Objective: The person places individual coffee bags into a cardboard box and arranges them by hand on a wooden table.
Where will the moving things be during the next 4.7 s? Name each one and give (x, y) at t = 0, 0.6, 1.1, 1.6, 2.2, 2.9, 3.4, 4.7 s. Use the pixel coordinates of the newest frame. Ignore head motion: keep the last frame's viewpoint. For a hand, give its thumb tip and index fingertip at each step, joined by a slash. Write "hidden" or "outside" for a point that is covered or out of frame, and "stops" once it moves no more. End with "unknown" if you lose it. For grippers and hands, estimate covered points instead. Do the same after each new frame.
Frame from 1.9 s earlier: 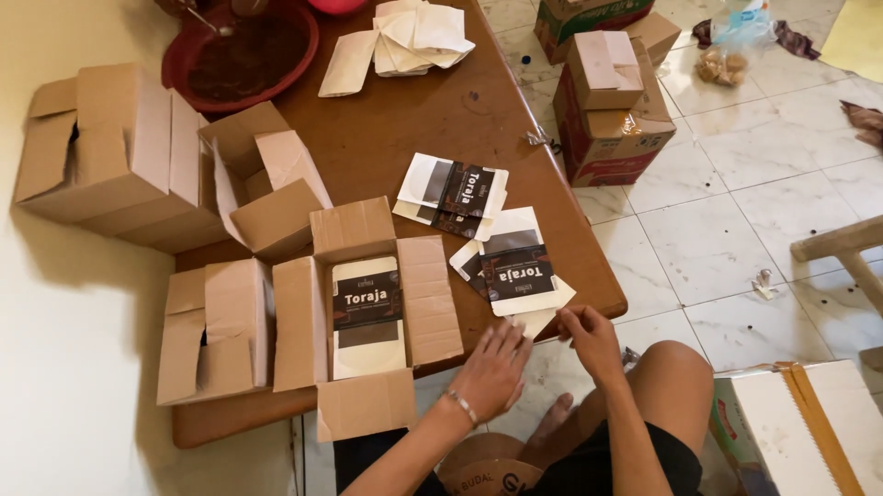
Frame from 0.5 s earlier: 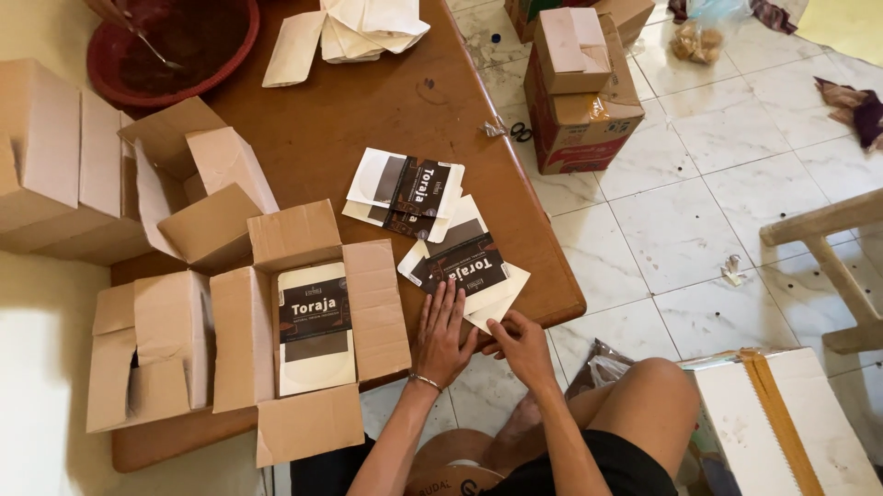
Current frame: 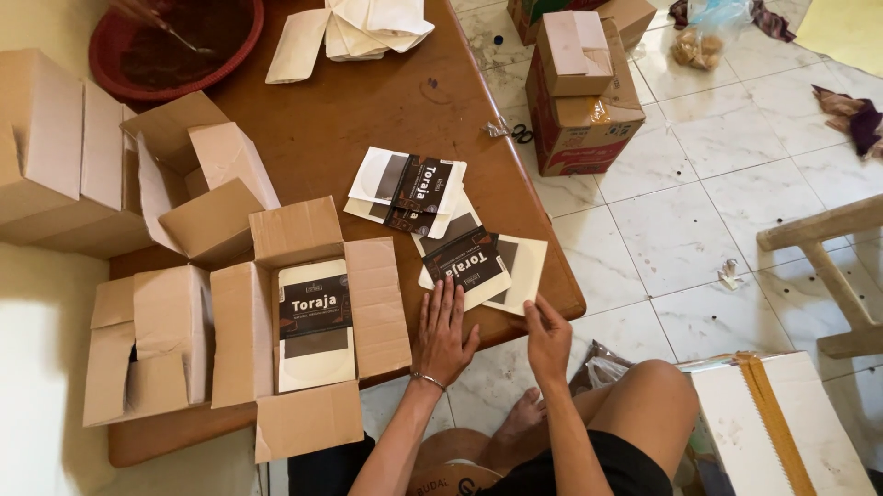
Toraja coffee bag: (505, 273) (570, 252) (518, 254) (510, 307) (502, 307) (440, 359) (351, 441) (312, 351)
left hand: (477, 326)/(462, 288) (478, 325)/(462, 289) (485, 331)/(477, 295) (468, 292)/(486, 299) (461, 297)/(471, 307) (385, 339)/(401, 344) (291, 413)/(315, 416) (273, 352)/(277, 351)
right hand: (529, 306)/(531, 290) (602, 304)/(614, 299) (523, 326)/(541, 295) (493, 355)/(497, 324) (495, 351)/(494, 323) (479, 382)/(472, 378) (392, 399)/(384, 390) (341, 332)/(353, 306)

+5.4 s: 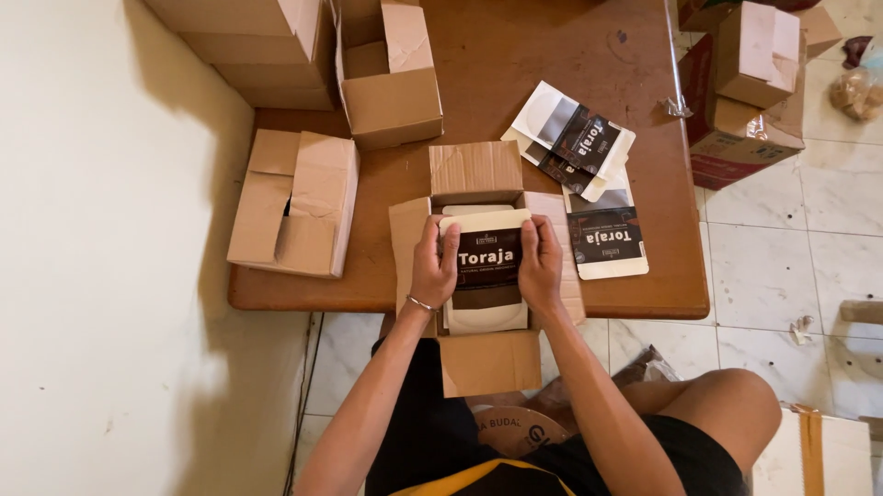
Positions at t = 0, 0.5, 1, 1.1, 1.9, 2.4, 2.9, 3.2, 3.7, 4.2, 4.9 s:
left hand: (457, 228)/(461, 225) (474, 231)/(447, 208) (476, 240)/(462, 218) (476, 239)/(462, 218) (473, 240)/(466, 218) (471, 240)/(461, 216) (473, 242)/(482, 249) (470, 245)/(482, 252) (469, 255)/(480, 261) stops
right hand: (529, 224)/(512, 227) (499, 266)/(522, 217) (526, 255)/(544, 217) (524, 253)/(542, 216) (523, 258)/(534, 222) (518, 261)/(537, 222) (524, 261)/(536, 218) (519, 262)/(530, 217) (517, 264)/(518, 219) (513, 265)/(536, 217) (513, 265)/(528, 217)

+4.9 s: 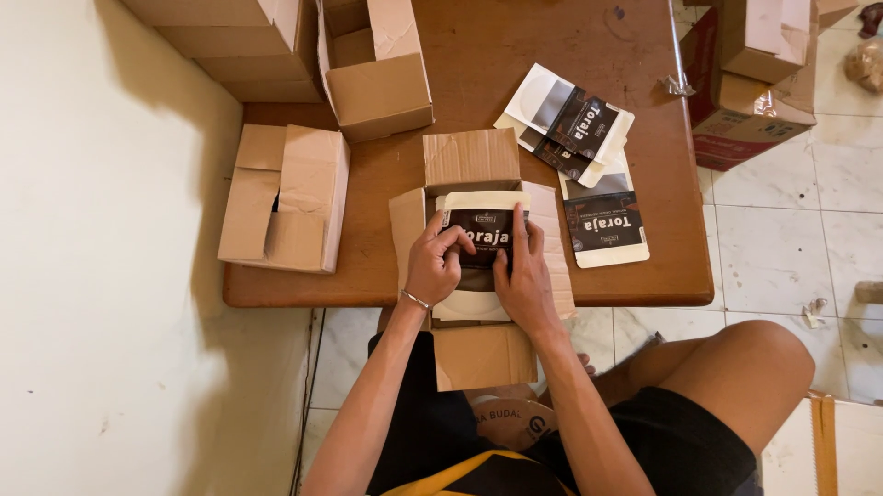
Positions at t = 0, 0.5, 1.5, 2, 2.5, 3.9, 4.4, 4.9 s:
right hand: (504, 253)/(517, 203) (506, 254)/(505, 206) (503, 258)/(489, 211) (482, 256)/(490, 210) (474, 262)/(489, 210) (474, 261)/(485, 212) (475, 259)/(478, 214) (477, 257)/(473, 220)

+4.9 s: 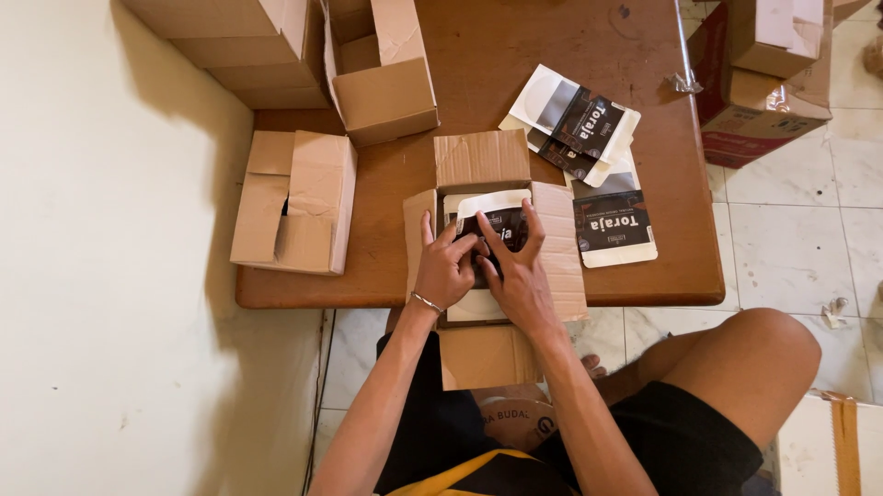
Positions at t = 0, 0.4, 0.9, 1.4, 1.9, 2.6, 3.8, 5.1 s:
left hand: (468, 249)/(478, 253) (467, 254)/(482, 251) (464, 257)/(481, 244) (464, 258)/(481, 246) (466, 259)/(484, 246) (471, 233)/(468, 215) (472, 231)/(467, 209) (464, 234)/(477, 201)
right hand: (480, 257)/(475, 219) (482, 255)/(478, 217) (482, 257)/(468, 222) (483, 259)/(468, 223) (483, 263)/(471, 222) (502, 258)/(544, 208) (506, 251)/(529, 213) (504, 250)/(524, 213)

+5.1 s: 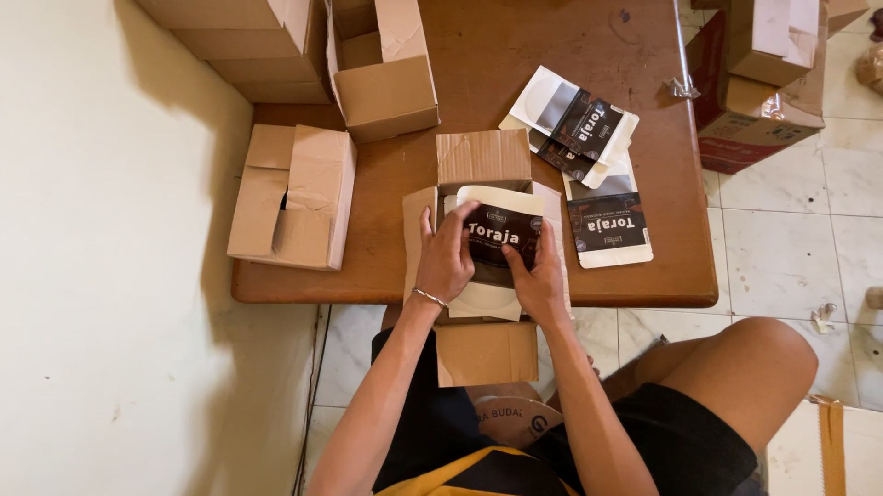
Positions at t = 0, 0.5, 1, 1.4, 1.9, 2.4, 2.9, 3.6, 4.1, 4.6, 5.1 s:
left hand: (465, 232)/(479, 200) (463, 234)/(483, 198) (460, 238)/(486, 201) (459, 238)/(485, 201) (459, 239)/(483, 199) (458, 241)/(486, 200) (466, 237)/(485, 197) (508, 252)/(493, 201) (506, 256)/(498, 203) (500, 253)/(498, 206) (503, 260)/(498, 202)
right hand: (505, 249)/(526, 212) (505, 249)/(526, 212) (505, 249)/(526, 212) (504, 248)/(523, 212) (502, 248)/(521, 212) (502, 249)/(521, 212) (502, 250)/(518, 213) (505, 252)/(508, 225) stops

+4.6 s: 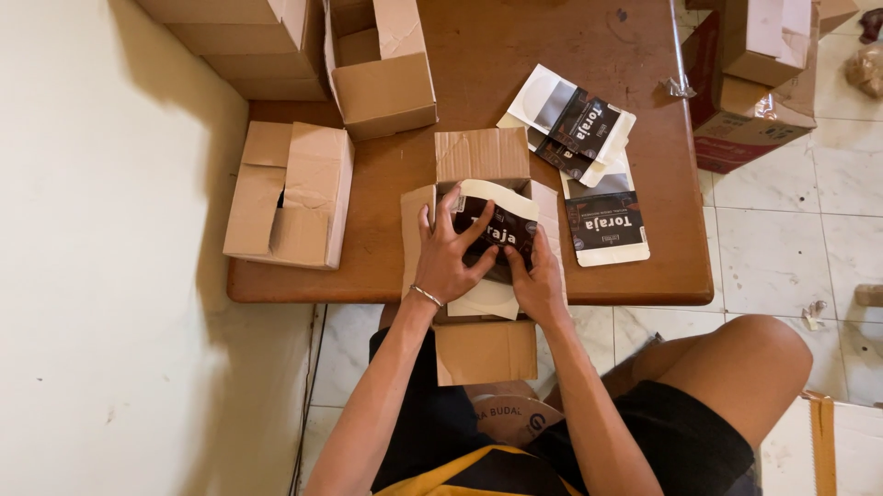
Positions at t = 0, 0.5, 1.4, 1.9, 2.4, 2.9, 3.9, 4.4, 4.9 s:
Toraja coffee bag: (488, 248) (486, 246) (489, 245) (496, 246) (501, 242) (498, 247) (497, 256) (497, 255) (508, 256)
left hand: (499, 251)/(497, 204) (503, 259)/(497, 200) (512, 268)/(512, 203) (519, 266)/(519, 207) (549, 263)/(518, 206) (542, 270)/(520, 216) (538, 275)/(542, 226) (535, 272)/(544, 228) (491, 258)/(474, 210)
right hand: (508, 250)/(512, 222) (503, 250)/(509, 223) (509, 255)/(506, 233) (515, 253)/(512, 229) (519, 247)/(513, 226) (516, 252)/(510, 232) (523, 260)/(513, 239) (524, 257)/(514, 235) (526, 251)/(538, 208)

